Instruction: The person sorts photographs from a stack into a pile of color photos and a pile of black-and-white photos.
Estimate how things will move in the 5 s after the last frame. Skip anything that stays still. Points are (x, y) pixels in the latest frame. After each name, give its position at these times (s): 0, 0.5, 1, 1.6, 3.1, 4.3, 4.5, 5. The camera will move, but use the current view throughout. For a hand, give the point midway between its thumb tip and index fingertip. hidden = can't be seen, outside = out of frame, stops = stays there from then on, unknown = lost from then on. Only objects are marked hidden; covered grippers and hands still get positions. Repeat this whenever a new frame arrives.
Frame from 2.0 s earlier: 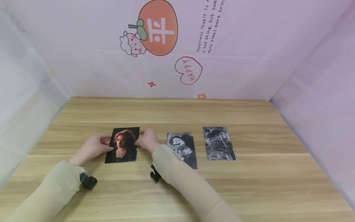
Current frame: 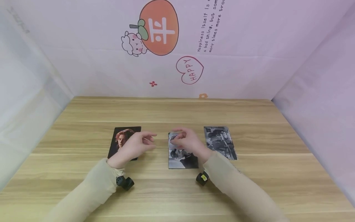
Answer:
black-and-white close-up photo of a couple: (183, 152) (183, 152) (183, 152) (182, 149) (182, 148) (199, 145) (204, 145) (213, 143)
left hand: (159, 140) (169, 145) (172, 144) (172, 151) (174, 143) (190, 139) (196, 138) (204, 137)
right hand: (175, 136) (186, 140) (197, 140) (198, 142) (196, 141) (212, 138) (218, 138) (226, 136)

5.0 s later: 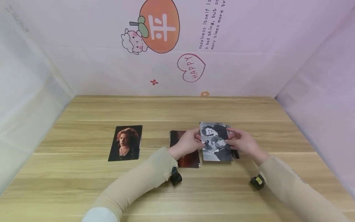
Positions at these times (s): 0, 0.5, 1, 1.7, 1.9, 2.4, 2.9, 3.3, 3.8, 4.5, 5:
black-and-white close-up photo of a couple: (215, 142) (221, 141) stops
left hand: (206, 136) (212, 136) (214, 140) (214, 143) (214, 142) (214, 134) (210, 131) (201, 131) (186, 132) (173, 137) (174, 140)
right hand: (228, 135) (234, 135) (235, 136) (235, 137) (235, 138) (235, 131) (228, 130) (220, 133) (209, 136) (200, 143) (199, 145)

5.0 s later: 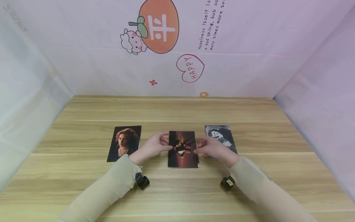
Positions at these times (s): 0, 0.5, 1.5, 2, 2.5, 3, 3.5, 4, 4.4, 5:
color photo of a couple at sunset: (183, 149) (183, 149) (181, 144) (179, 142) (169, 135) (151, 133) (134, 136) (125, 141) stops
left hand: (174, 140) (174, 144) (174, 138) (171, 134) (160, 128) (141, 126) (124, 130) (117, 137) stops
right hand: (198, 145) (197, 145) (198, 139) (196, 136) (187, 130) (170, 125) (152, 130) (143, 134) (142, 136) (142, 138)

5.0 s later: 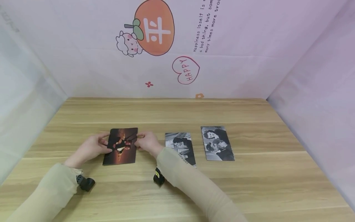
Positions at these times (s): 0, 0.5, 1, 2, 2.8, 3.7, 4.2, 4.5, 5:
left hand: (114, 142) (114, 142) (113, 141) (139, 135) (158, 138) (168, 141) stops
right hand: (139, 140) (138, 141) (139, 138) (159, 135) (178, 139) (192, 139) (193, 142) stops

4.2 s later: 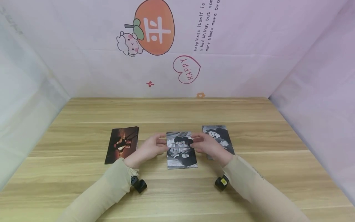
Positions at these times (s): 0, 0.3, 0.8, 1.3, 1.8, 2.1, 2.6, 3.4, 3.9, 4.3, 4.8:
black-and-white photo of people by window blinds: (181, 150) (181, 149) (182, 149) (181, 148) (183, 147) (186, 148) (190, 146) (207, 143) (216, 141) (219, 141) (219, 142)
left hand: (171, 142) (171, 142) (171, 142) (171, 141) (172, 141) (175, 142) (180, 142) (196, 137) (205, 136) (208, 138) (209, 140)
right hand: (195, 141) (195, 141) (195, 141) (196, 141) (197, 140) (200, 141) (205, 138) (221, 135) (228, 135) (230, 136) (230, 138)

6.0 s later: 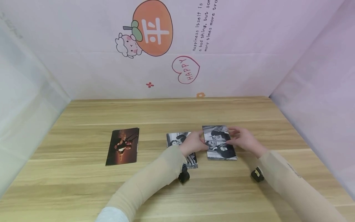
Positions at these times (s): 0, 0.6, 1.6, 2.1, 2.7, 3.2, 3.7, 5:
black-and-white photo of a kissing couple with striped jacket: (180, 144) (180, 144) (180, 144) (180, 144) (176, 151) (178, 149) (178, 148) (194, 145)
left hand: (210, 139) (205, 135) (176, 138) (167, 140) (169, 144) (170, 144) (169, 143) (185, 142)
right hand: (230, 135) (223, 133) (204, 138) (198, 141) (195, 144) (194, 143) (196, 140) (211, 137)

